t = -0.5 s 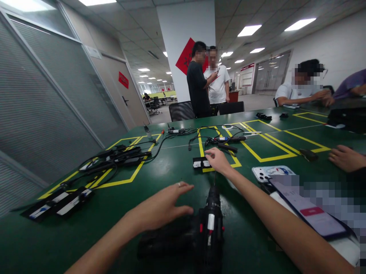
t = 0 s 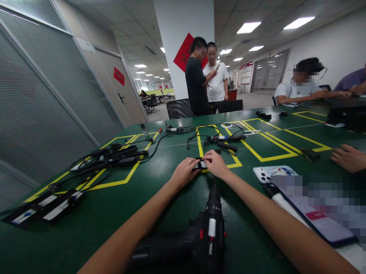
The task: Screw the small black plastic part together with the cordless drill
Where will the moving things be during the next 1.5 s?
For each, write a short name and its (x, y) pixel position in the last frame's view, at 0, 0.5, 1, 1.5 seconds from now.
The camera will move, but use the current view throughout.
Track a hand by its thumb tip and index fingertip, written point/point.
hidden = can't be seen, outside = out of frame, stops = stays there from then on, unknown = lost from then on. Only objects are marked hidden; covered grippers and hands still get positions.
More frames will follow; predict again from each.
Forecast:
right hand: (206, 160)/(202, 160) (196, 169)/(198, 164) (198, 170)/(196, 168) (210, 155)/(207, 154)

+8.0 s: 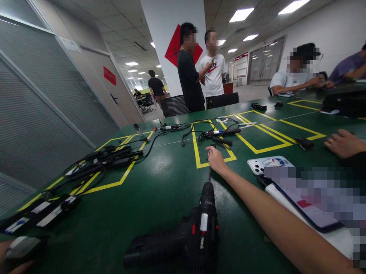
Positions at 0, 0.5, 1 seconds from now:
right hand: (211, 152)/(206, 150) (204, 155)/(201, 152) (180, 170)/(179, 164)

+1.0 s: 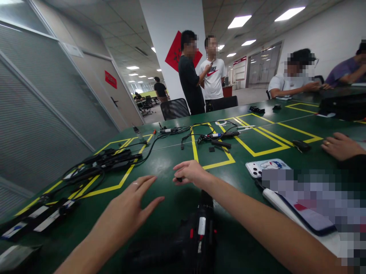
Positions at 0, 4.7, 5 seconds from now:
black plastic part with white label: (18, 257) (122, 197) (182, 165)
left hand: (148, 201)/(145, 181) (134, 191)/(132, 186) (185, 172)/(185, 164)
right hand: (179, 173)/(177, 167) (204, 153)/(199, 154) (184, 167)/(182, 160)

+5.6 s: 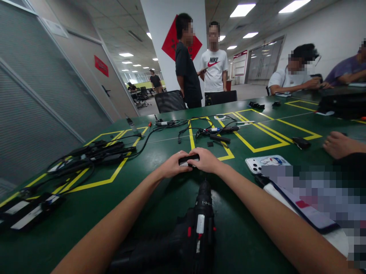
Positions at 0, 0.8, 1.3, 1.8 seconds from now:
black cordless drill: (197, 229) (197, 229) (196, 229) (122, 200)
left hand: (193, 168)/(194, 159) (174, 211)/(182, 189) (168, 258)/(185, 216) (142, 210)/(143, 213)
right hand: (189, 161)/(188, 157) (195, 151)/(194, 152) (203, 145)/(200, 150) (191, 157)/(192, 150)

